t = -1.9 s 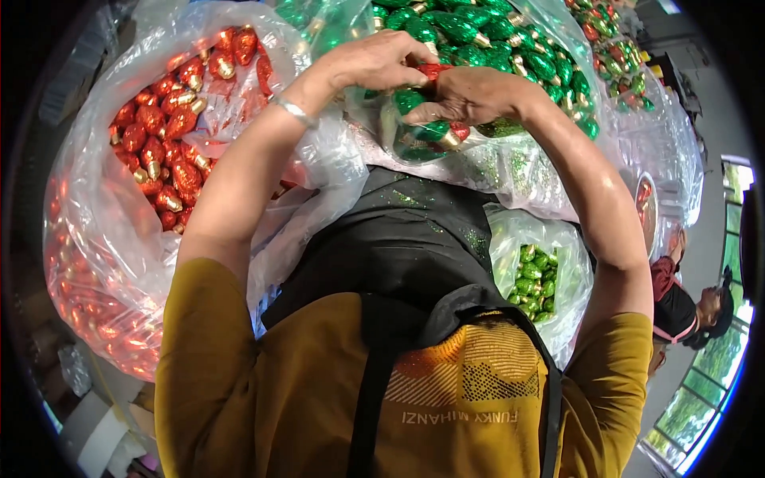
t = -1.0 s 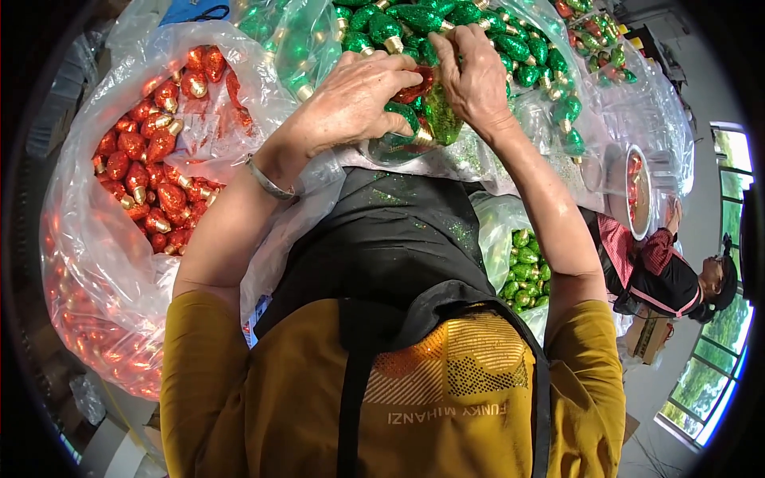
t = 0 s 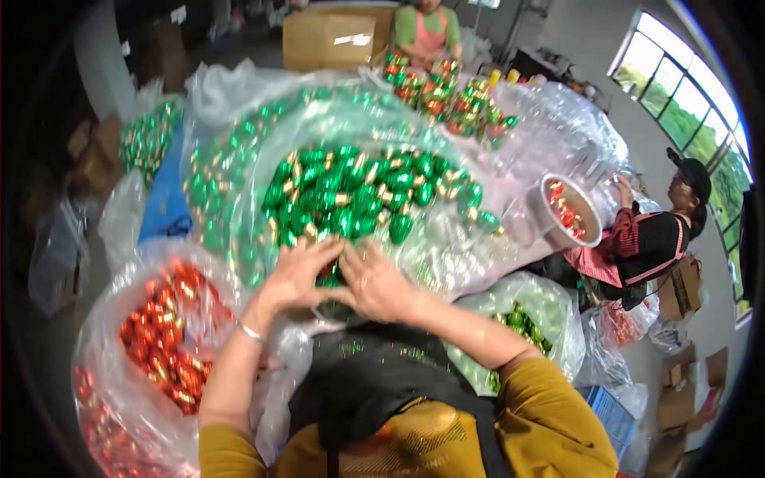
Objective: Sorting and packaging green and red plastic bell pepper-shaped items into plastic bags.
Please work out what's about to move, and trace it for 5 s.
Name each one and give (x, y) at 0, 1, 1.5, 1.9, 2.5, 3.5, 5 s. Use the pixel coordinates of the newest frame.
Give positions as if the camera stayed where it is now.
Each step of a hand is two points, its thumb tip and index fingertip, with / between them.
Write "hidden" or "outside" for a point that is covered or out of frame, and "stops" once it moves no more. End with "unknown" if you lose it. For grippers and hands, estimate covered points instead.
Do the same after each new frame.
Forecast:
clear plastic tub of mixed bulb ornaments: (335, 284) (437, 168) (470, 110) (453, 116) (477, 124) hidden hidden
clear plastic tub: hidden hidden hidden hidden hidden (379, 275) (357, 275)
red glitter bulb ornament: hidden hidden hidden hidden hidden (182, 355) (314, 261)
left hand: (335, 292)/(339, 243) (206, 299)/(202, 288) (195, 355)/(192, 354) (183, 377)/(171, 370) (189, 365)/(178, 358) (174, 336)/(167, 326) (357, 228)/(353, 232)
right hand: (334, 289)/(342, 251) (467, 174)/(476, 169) (485, 113)/(490, 109) (457, 115)/(462, 109) (493, 132)/(496, 131) (371, 260)/(369, 250) (370, 298)/(368, 289)

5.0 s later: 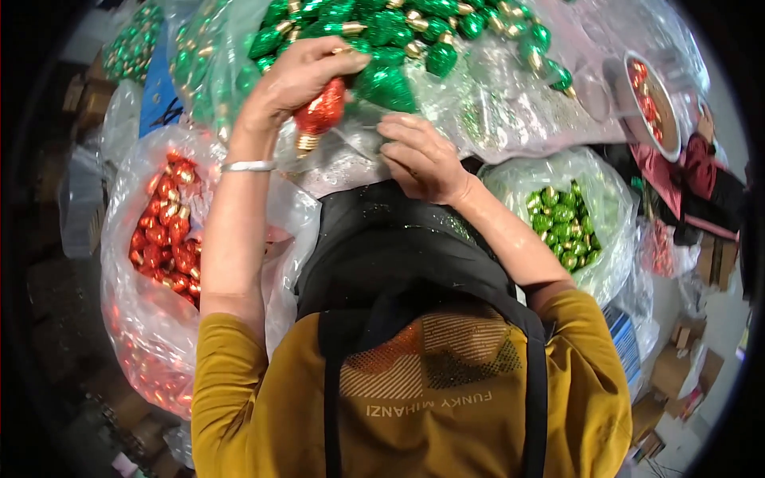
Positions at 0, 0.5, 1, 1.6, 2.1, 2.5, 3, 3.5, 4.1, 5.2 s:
clear plastic tub: (373, 125) (417, 126) (411, 123) (384, 140) (372, 140) (377, 142) (377, 134) (378, 135) (373, 133) (367, 144)
red glitter bulb ornament: (319, 110) (364, 127) (405, 145) stops
dark green glitter bulb ornament: (382, 84) (372, 137) stops
lime green glitter bulb ornament: hidden hidden hidden (473, 94) (383, 115) (379, 122) (370, 112) hidden hidden (398, 118)
left hand: (366, 62)/(363, 68) (423, 79)/(416, 72) (335, 131)/(334, 102) (348, 161)/(349, 150) (353, 163)/(357, 153) (356, 166)/(358, 156) (352, 161)/(356, 152) (333, 144)/(334, 136) (325, 154)/(326, 144) (219, 268)/(207, 258)
right hand: (391, 157)/(385, 145) (373, 179)/(376, 167) (536, 222)/(544, 208) (481, 98)/(485, 65) (377, 116)/(383, 94) (404, 115)/(421, 103) (396, 141)/(401, 123) (382, 147)/(382, 126) (372, 113)/(392, 99) (431, 62)/(441, 44)

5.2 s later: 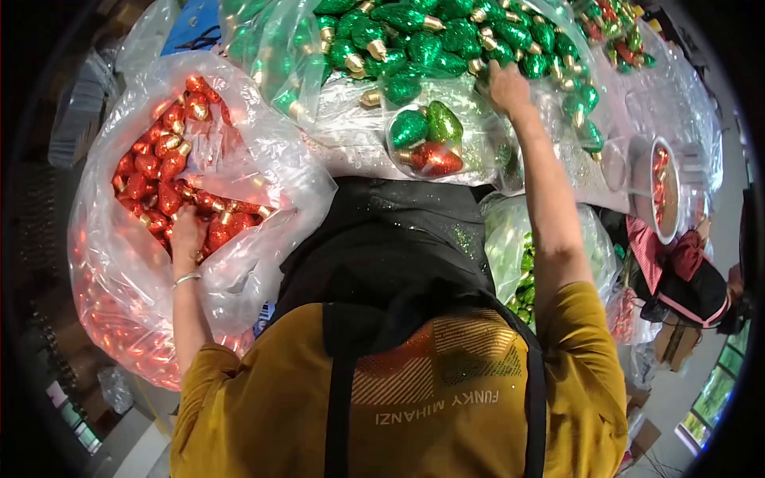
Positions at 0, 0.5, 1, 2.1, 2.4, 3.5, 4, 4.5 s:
dark green glitter bulb ornament: (490, 81) (495, 184) (459, 189) (450, 195) (454, 192) (454, 115) (454, 122) (463, 141)
red glitter bulb ornament: hidden (181, 206) (448, 104) (425, 139) (420, 128) (418, 113) (417, 120) (426, 122)
left hand: (200, 222)/(190, 208) (189, 216)/(176, 191) (441, 123)/(446, 79) (404, 143)/(407, 127) (414, 122)/(414, 108) (413, 104)/(410, 95) (402, 111)/(406, 100) (410, 113)/(414, 102)
right hand: (480, 82)/(494, 69) (474, 198)/(485, 134) (449, 213)/(456, 151) (440, 220)/(433, 158) (445, 225)/(432, 163) (454, 145)/(415, 108) (460, 142)/(419, 117) (457, 142)/(436, 139)

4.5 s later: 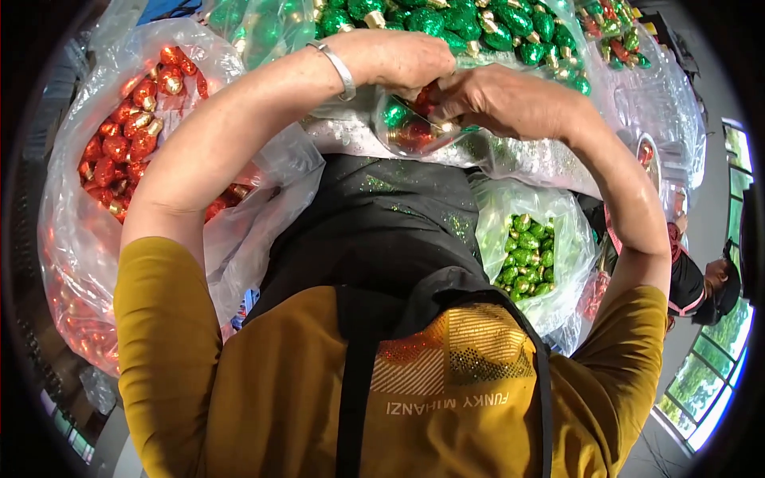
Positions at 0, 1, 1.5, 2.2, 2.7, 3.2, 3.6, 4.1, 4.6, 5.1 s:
clear plastic tub: (418, 117) (442, 107) (472, 118) (449, 104) (432, 108) (421, 111) (446, 116) (456, 120) (443, 114) (443, 126)
red glitter bulb ornament: (424, 98) (438, 90) (445, 86) (437, 80) (413, 81) (408, 77) (415, 82) (400, 79) stops
lime green glitter bulb ornament: hidden hidden hidden hidden (453, 76) (417, 105) (428, 117) (449, 138) (438, 137) (416, 130)
left hand: (411, 88)/(415, 76) (405, 79)/(420, 61) (444, 89)/(458, 65) (401, 109)/(406, 92) (392, 116)/(396, 99) (386, 116)/(387, 101) (401, 117)/(399, 107) (431, 143)/(443, 134) (419, 148)/(420, 141) (416, 113)/(409, 106)
right hand: (463, 122)/(439, 116) (418, 91)/(425, 91) (489, 240)/(494, 233) (507, 224)/(511, 222) (471, 82)/(475, 30) (430, 95)/(452, 81) (453, 124)/(453, 103) (456, 103)/(438, 95) (435, 105)/(429, 91) (417, 87)/(410, 80)

